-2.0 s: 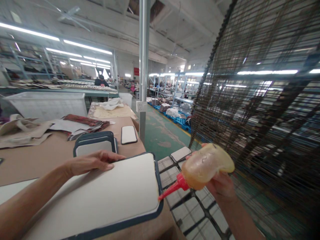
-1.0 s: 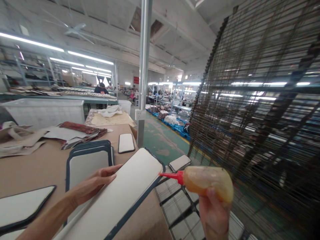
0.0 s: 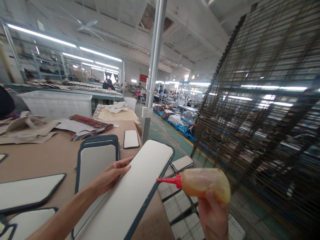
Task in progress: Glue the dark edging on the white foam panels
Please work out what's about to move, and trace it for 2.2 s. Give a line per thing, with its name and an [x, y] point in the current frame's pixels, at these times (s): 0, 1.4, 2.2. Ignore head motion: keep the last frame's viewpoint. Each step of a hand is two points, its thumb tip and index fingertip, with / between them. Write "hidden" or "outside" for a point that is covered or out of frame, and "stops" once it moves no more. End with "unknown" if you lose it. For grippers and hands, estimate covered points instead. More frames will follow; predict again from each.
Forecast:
glue squeeze bottle with red nozzle: [203, 184] [197, 199] [193, 197]
white foam panel with dark edging: [129, 193] [130, 188] [138, 166]
left hand: [134, 167]/[138, 158] [136, 152]/[139, 146] [137, 144]/[135, 139]
right hand: [208, 185]/[214, 175] [202, 202]/[208, 180] [203, 195]/[195, 188]

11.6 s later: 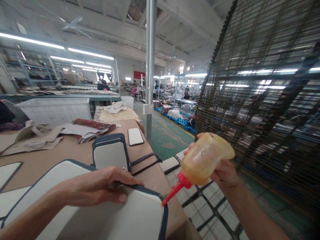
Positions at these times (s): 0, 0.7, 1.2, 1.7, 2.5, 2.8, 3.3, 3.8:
glue squeeze bottle with red nozzle: [205, 159] [203, 157] [199, 158] [198, 161] [198, 167] [197, 167] [202, 170] [203, 165]
white foam panel with dark edging: [95, 217] [93, 211] [95, 204] [95, 205] [90, 209] [88, 207] [98, 199] [113, 185]
left hand: [127, 197]/[140, 184] [121, 190]/[135, 176] [121, 182]/[133, 171] [125, 175]/[138, 168] [124, 169]/[136, 164] [122, 167]/[132, 163] [121, 161]/[129, 155] [122, 156]/[127, 150]
right hand: [213, 160]/[201, 135] [208, 158]/[200, 139] [205, 158]/[196, 142] [204, 162]/[196, 144] [203, 169]/[199, 145] [202, 170]/[196, 145] [206, 173]/[202, 153] [206, 166]/[214, 152]

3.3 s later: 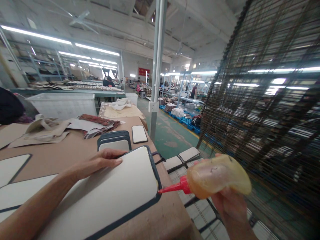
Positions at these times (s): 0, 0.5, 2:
glue squeeze bottle with red nozzle: [215, 177] [215, 171] [195, 161]
white foam panel with dark edging: [102, 200] [118, 185] [124, 187]
right hand: [221, 182]/[215, 158] [219, 173]/[228, 157] [198, 161]/[203, 151]

